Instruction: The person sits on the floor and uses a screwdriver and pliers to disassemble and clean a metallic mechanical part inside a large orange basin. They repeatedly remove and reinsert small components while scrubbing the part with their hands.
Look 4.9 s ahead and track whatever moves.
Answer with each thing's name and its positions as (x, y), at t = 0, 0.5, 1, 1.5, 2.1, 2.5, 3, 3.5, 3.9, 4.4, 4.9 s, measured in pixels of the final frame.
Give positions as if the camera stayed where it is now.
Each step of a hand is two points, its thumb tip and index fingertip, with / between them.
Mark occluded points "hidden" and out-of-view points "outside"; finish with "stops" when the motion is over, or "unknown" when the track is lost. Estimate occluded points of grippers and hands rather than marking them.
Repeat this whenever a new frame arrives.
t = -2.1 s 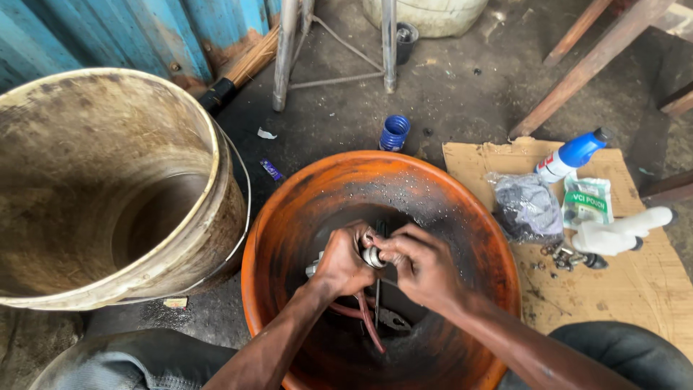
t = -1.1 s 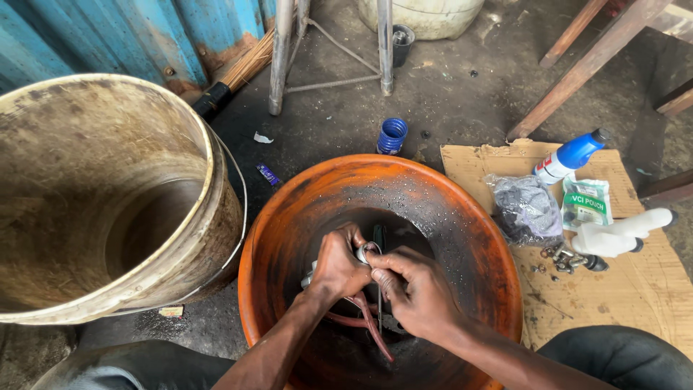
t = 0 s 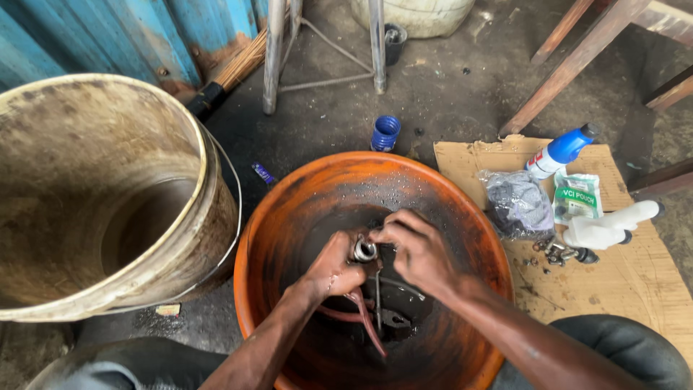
silver metal brake cylinder body: (363, 252) (361, 257) (362, 247) (357, 254) (365, 251) (357, 247) (361, 291) (360, 293) (363, 291) (363, 298) (362, 299)
left hand: (367, 268)/(372, 252) (384, 267)/(373, 252) (363, 260)/(370, 246) (385, 277)/(367, 263) (382, 261)/(377, 239) (380, 253)/(378, 229) (354, 223)/(377, 238) (357, 239)/(369, 250) (357, 242)/(374, 248) (355, 244)/(373, 251) (364, 245)/(380, 248)
right hand: (397, 240)/(377, 240) (389, 251)/(370, 249) (393, 257)/(368, 260) (423, 269)/(408, 252) (405, 247)/(377, 241) (434, 251)/(413, 230) (429, 262)/(406, 249) (382, 245)/(365, 241) (398, 242)/(373, 235) (372, 248)/(356, 245) (424, 244)/(410, 236)

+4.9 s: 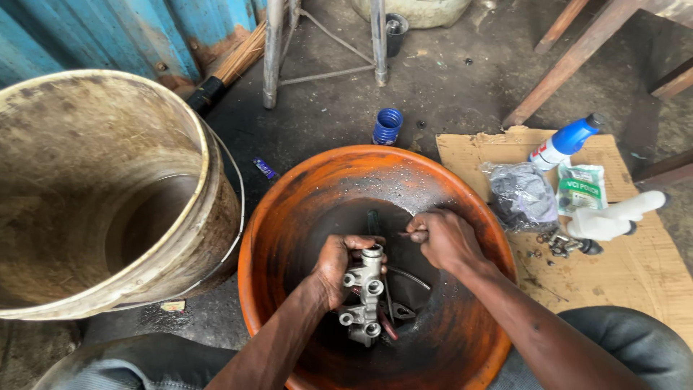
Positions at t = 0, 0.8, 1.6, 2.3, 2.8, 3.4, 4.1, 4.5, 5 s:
silver metal brake cylinder body: (366, 295) (366, 296) (364, 295) (367, 296) (370, 295) (369, 296) (384, 302) stops
right hand: (428, 239)/(413, 231) (387, 247)/(374, 248) (421, 242)/(404, 233) (388, 251)/(375, 252) (388, 240)/(377, 240) (415, 254)/(399, 252) (386, 245)/(376, 246) (411, 243)/(390, 238) (411, 251)/(394, 246)

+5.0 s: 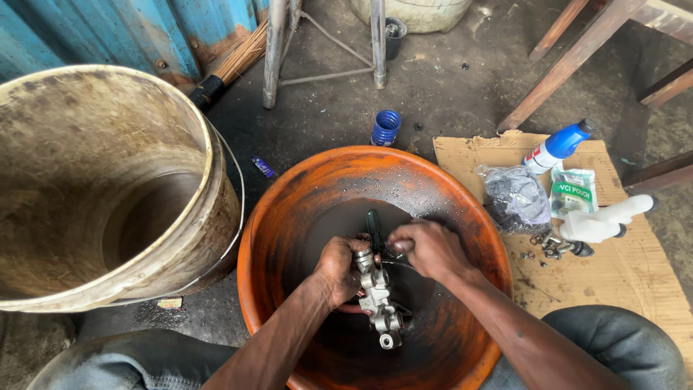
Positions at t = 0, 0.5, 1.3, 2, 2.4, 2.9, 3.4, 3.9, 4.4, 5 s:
green-handled screwdriver: (375, 236) (375, 236) (375, 236) (375, 236) (375, 236) (375, 236) (375, 236) (375, 236) (389, 265) (431, 199)
left hand: (368, 245)/(371, 241) (355, 245)/(377, 246) (354, 237)/(378, 242) (361, 239)/(374, 263) (359, 243)/(377, 258) (354, 244)/(375, 255) (359, 244)/(373, 256) (367, 244)/(375, 257) (365, 241)/(374, 258) (360, 244)/(370, 256)
right hand: (408, 248)/(392, 243) (379, 258)/(358, 252) (383, 261)/(360, 255) (406, 245)/(385, 236) (380, 249)/(362, 247) (379, 257)/(361, 259) (385, 246)/(369, 246) (434, 246)/(418, 239) (394, 278)/(391, 273) (394, 225)/(403, 210)

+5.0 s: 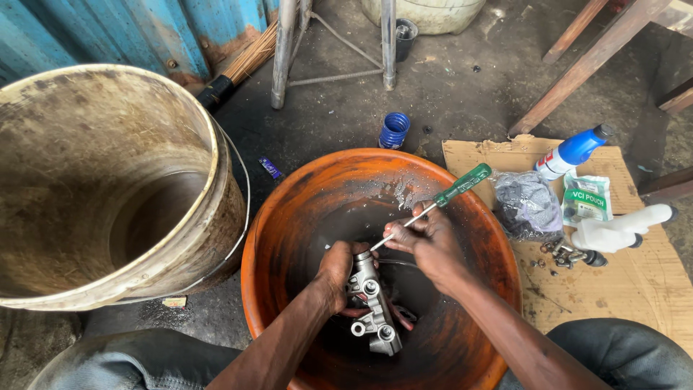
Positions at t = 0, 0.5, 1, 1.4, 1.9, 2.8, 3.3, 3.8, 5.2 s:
green-handled screwdriver: (435, 205) (449, 210) (390, 238) (411, 256) (391, 242) (442, 252) (448, 247) (445, 242) (481, 238)
left hand: (363, 247)/(374, 260) (367, 244)/(375, 260) (366, 227)/(338, 245) (371, 258)/(363, 249) (366, 228)/(362, 222) (380, 261)/(383, 253) (373, 237)/(376, 224) (367, 250)/(361, 232) (365, 244)/(374, 261)
right hand: (398, 228)/(408, 213) (401, 229)/(416, 211) (404, 264)/(381, 261) (405, 256)/(386, 248) (441, 218)/(437, 213) (397, 229)/(404, 228) (395, 233)/(395, 223) (409, 224)/(422, 192) (395, 236)/(406, 225)

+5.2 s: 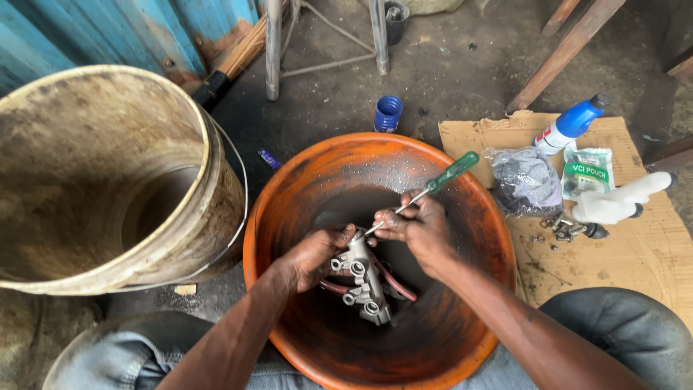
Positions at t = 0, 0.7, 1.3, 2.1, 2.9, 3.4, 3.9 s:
green-handled screwdriver: (426, 192) (429, 207) (430, 207) (435, 207) (427, 203) (424, 205) (419, 213)
right hand: (390, 215)/(400, 204) (387, 220)/(400, 215) (383, 222)/(402, 219) (392, 221)/(404, 214) (389, 224)/(398, 214) (380, 223)/(394, 219) (371, 228)/(387, 229)

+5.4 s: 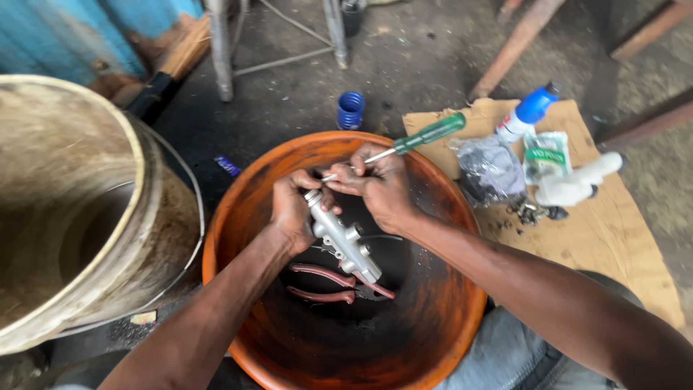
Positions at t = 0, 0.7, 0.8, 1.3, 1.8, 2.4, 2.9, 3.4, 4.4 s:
silver metal brake cylinder body: (341, 236) (341, 226) (343, 225) (346, 224) (348, 224) (355, 244) (359, 245) (356, 255) (364, 247)
left hand: (313, 177)/(330, 180) (294, 173)/(318, 174) (294, 173)/(317, 173) (295, 174)/(315, 171) (298, 176)/(322, 172) (310, 190)/(329, 188) (313, 197)/(330, 190) (322, 199)/(340, 192) (337, 194)/(348, 191)
right hand: (341, 173)/(359, 174) (334, 171)/(349, 168) (328, 171)/(347, 174) (327, 173)/(341, 171) (335, 170)/(353, 172) (339, 183)/(357, 184) (343, 187)/(359, 189) (345, 194)/(359, 189) (352, 186)/(368, 187)

